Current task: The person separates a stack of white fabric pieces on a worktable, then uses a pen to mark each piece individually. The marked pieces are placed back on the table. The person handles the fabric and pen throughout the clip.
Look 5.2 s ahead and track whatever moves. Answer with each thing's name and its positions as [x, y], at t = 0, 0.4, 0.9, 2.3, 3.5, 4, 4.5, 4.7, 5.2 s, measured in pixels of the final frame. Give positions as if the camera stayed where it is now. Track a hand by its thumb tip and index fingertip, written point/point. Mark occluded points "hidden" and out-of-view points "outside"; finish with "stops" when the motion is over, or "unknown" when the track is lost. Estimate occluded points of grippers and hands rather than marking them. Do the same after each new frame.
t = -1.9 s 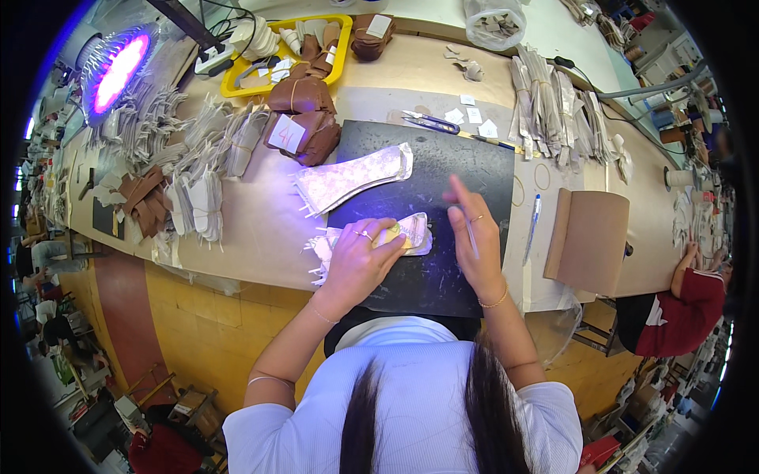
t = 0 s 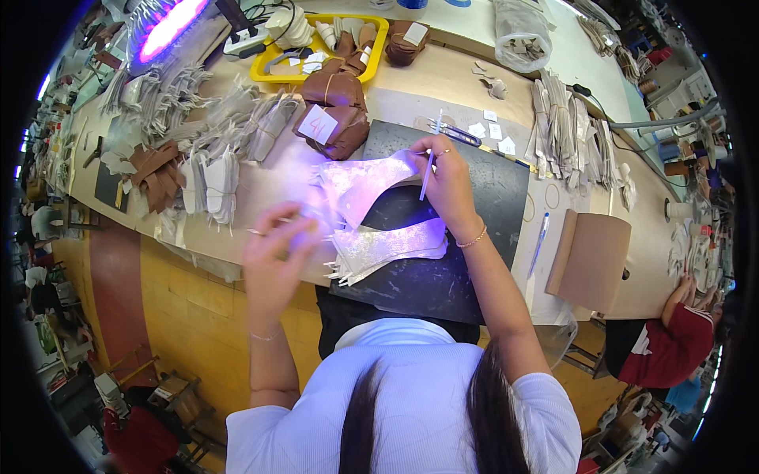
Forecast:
thin blue marking pen: [428, 166] [365, 148] [427, 163] [472, 237] [416, 276] [424, 162] [484, 202] [483, 210] [471, 233]
slotted card template: [296, 231] [379, 263] [379, 257] [401, 231] [272, 198] [276, 220] [398, 232] stops
white fabric piece: [365, 181] [295, 190] [368, 174] [375, 172] [375, 172] hidden hidden hidden hidden
white fabric piece: hidden hidden [391, 234] [391, 234] [368, 260] [363, 176] [373, 172] stops
left hand: [311, 237]/[305, 218] [395, 283]/[397, 266] [398, 274]/[399, 256] [416, 250]/[420, 236] [284, 210]/[274, 192] [292, 231]/[285, 211] [413, 252]/[414, 237] stops
right hand: [408, 158]/[415, 150] [323, 175]/[332, 156] [410, 160]/[418, 146] [444, 225]/[446, 226] [398, 285]/[392, 276] [408, 161]/[413, 144] [462, 195]/[470, 176] [469, 203]/[471, 183] [441, 223]/[443, 225]

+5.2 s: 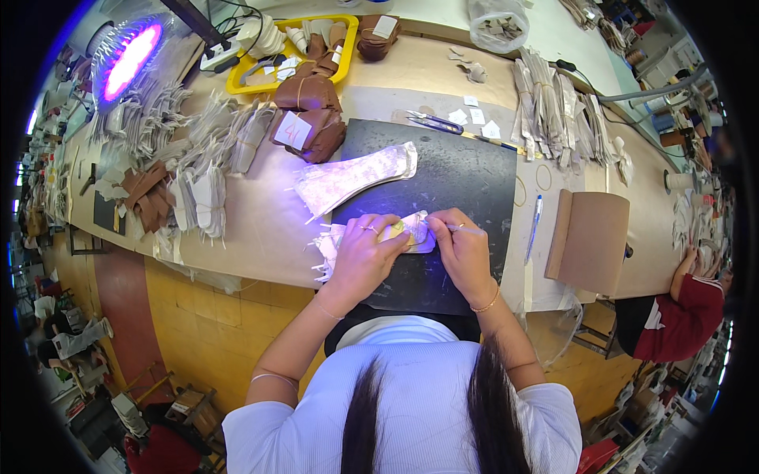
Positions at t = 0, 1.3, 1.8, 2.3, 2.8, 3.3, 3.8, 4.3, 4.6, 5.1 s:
thin blue marking pen: [460, 229] [431, 267] [484, 236] [478, 239] [477, 239] [466, 236] [432, 255] [438, 226] [409, 266] [401, 165]
slotted card template: [388, 233] [388, 234] [389, 234] [389, 234] [387, 234] [389, 233] [389, 233] [326, 219] [252, 214] [220, 226]
white fabric piece: [381, 241] [381, 241] [381, 241] [381, 241] [381, 241] [381, 241] [381, 241] [381, 242] [362, 265] [344, 180]
left hand: [404, 251]/[408, 236] [404, 252]/[407, 240] [403, 252]/[404, 239] [405, 252]/[406, 239] [401, 253]/[404, 241] [404, 251]/[407, 239] [404, 250]/[407, 239] [346, 233]/[341, 219] [264, 225]/[253, 210] [235, 237]/[221, 223]
right hand: [428, 221]/[431, 222] [410, 256]/[416, 244] [465, 227]/[461, 208] [454, 223]/[449, 221] [452, 222]/[448, 220] [439, 223]/[437, 223] [416, 243]/[420, 238] [425, 227]/[428, 210] [391, 265]/[388, 256] [379, 156]/[385, 150]

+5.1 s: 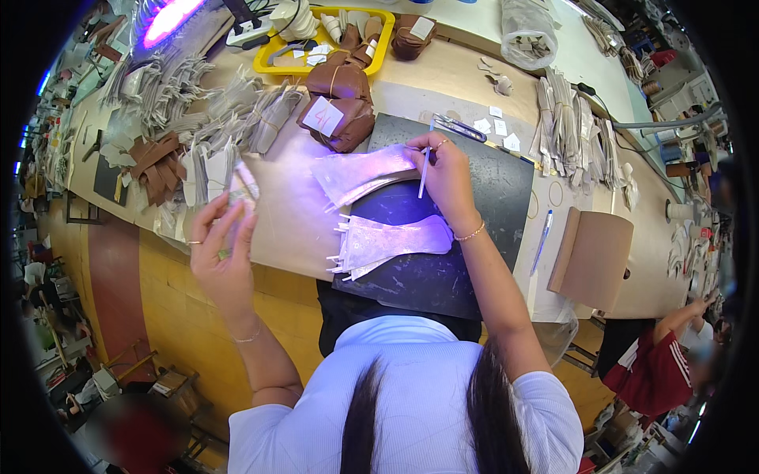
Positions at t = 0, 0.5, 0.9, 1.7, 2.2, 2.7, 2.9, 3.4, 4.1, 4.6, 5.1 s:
thin blue marking pen: [426, 165] [477, 186] [495, 231] [497, 255] [460, 272] [471, 291] [460, 245] [431, 266] [432, 157] [479, 200] [483, 256]
slotted card template: [237, 204] [392, 238] [410, 241] [409, 238] [405, 237] [407, 238] [378, 223] [296, 197] [346, 227] [404, 240] [405, 239]
white fabric piece: [391, 239] [391, 239] [391, 239] [391, 239] [391, 239] [391, 239] [398, 243] [378, 258] [368, 171] [376, 168] [376, 168]
left hand: [252, 217]/[239, 200] [401, 250]/[408, 234] [411, 253]/[414, 235] [411, 255]/[417, 242] [412, 254]/[420, 240] [413, 255]/[419, 240] [385, 240]/[387, 224] [298, 213]/[293, 194] [353, 249]/[354, 231] [408, 256]/[416, 244] [409, 257]/[417, 244]
right hand: [405, 153]/[411, 148] [458, 170]/[471, 145] [478, 218]/[482, 204] [475, 226]/[476, 209] [444, 252]/[446, 244] [452, 262]/[453, 252] [439, 244]/[444, 221] [409, 264]/[416, 257] [412, 156]/[418, 136] [459, 191]/[464, 168] [462, 232]/[455, 226]

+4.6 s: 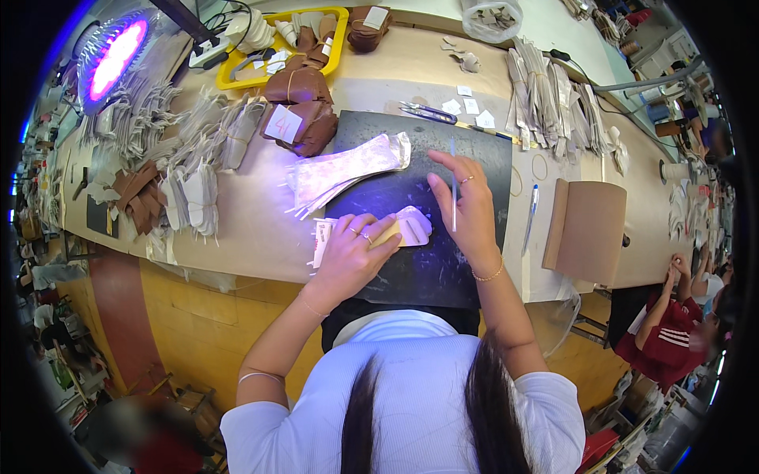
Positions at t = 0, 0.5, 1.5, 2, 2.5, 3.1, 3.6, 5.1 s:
thin blue marking pen: [453, 185] [465, 242] [430, 235] [397, 235] [423, 154] [471, 205] [450, 221] [375, 190]
slotted card template: [384, 235] [385, 234] [328, 227] [216, 224] [352, 237] [383, 227] [382, 226] [219, 225]
white fabric piece: [376, 238] [376, 238] [373, 238] [337, 229] [343, 166] stops
white fabric piece: hidden hidden hidden hidden [376, 234] [376, 234] [376, 234] [342, 215]
left hand: [390, 251]/[397, 237] [392, 251]/[398, 238] [338, 244]/[337, 228] [231, 236]/[219, 220] [365, 252]/[363, 236] [396, 241]/[397, 228] [396, 240]/[400, 228] [234, 233]/[222, 217]
right hand: [431, 178]/[433, 154] [439, 220]/[432, 215] [416, 240]/[415, 215] [368, 236]/[371, 227] [401, 147]/[407, 123] [453, 194]/[455, 174] [419, 214]/[421, 212] [364, 190]/[342, 188]

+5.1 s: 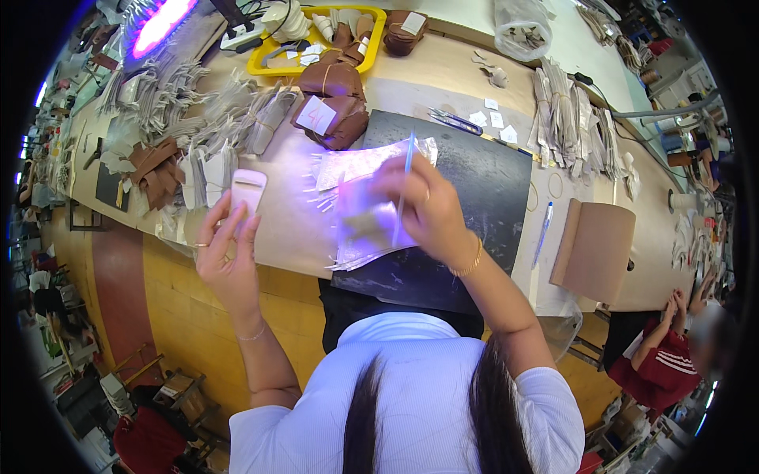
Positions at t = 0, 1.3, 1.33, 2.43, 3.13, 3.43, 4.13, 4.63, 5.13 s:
thin blue marking pen: [403, 190] [412, 154] [416, 162] [417, 243] [486, 202] [488, 217] [465, 234] [470, 235] [432, 232]
slotted card template: [241, 207] [395, 256] [393, 256] [247, 218] [394, 228] [398, 228] [397, 226] [397, 228] [309, 204]
white fabric piece: [368, 211] [357, 171] [358, 170] [364, 166] hidden hidden hidden hidden hidden
white fabric piece: hidden [386, 213] [386, 213] [356, 249] [371, 164] stops
white fabric piece: hidden hidden hidden hidden [393, 234] [393, 234] [393, 234] [393, 234] [379, 241]
left hand: [256, 217]/[245, 200] [408, 276]/[412, 260] [405, 277]/[409, 261] [256, 231]/[247, 210] [401, 246]/[403, 231] [407, 243]/[408, 230] [410, 242]/[412, 231] [410, 241]/[413, 230] [316, 217]/[313, 201]
right hand: [391, 189]/[372, 184] [402, 150]/[404, 139] [406, 149]/[410, 139] [391, 260]/[415, 254] [464, 198]/[474, 196] [467, 212]/[474, 206] [436, 221]/[435, 217] [441, 235]/[445, 233] [414, 236]/[419, 227]

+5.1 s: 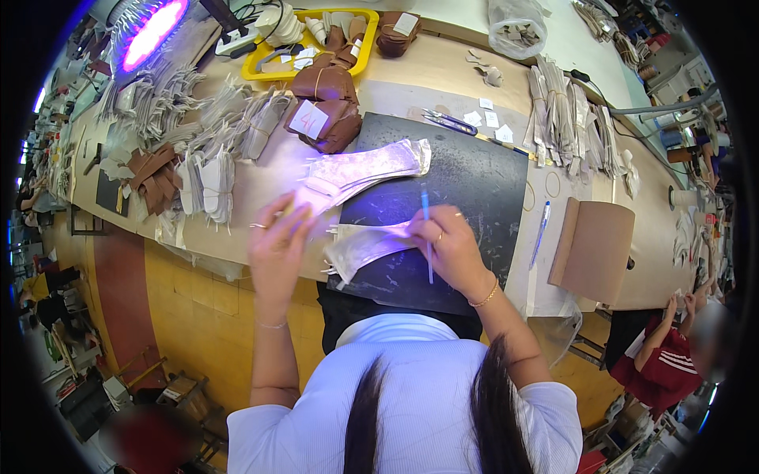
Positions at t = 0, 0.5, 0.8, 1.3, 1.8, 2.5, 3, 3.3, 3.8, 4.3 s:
thin blue marking pen: [427, 233] [418, 163] [453, 178] [487, 241] [453, 257] [436, 254] [402, 164] [440, 182] [439, 229] [426, 230]
slotted card template: [304, 207] [304, 213] [389, 239] [395, 237] [392, 236] [331, 214] [268, 222] [261, 221] [293, 212] [294, 217]
white fabric piece: [374, 243] [358, 168] [360, 167] [360, 167] [360, 167] [360, 167] hidden hidden hidden hidden
white fabric piece: hidden [386, 240] [386, 240] [386, 240] [386, 240] [379, 242] [346, 175] [368, 189] [386, 225] [382, 231]
left hand: [311, 220]/[307, 205] [311, 231]/[306, 210] [401, 256]/[406, 240] [407, 253]/[411, 239] [408, 252]/[413, 239] [341, 230]/[340, 213] [287, 242]/[271, 227] [278, 240]/[262, 224] [306, 236]/[291, 216] [306, 240]/[290, 222]
right hand: [409, 238]/[413, 229] [397, 158]/[403, 150] [431, 169]/[435, 155] [465, 208]/[463, 194] [427, 238]/[431, 236] [418, 246]/[417, 236] [379, 152]/[383, 148] [400, 162]/[399, 170] [433, 217]/[427, 207] [409, 230]/[409, 217]

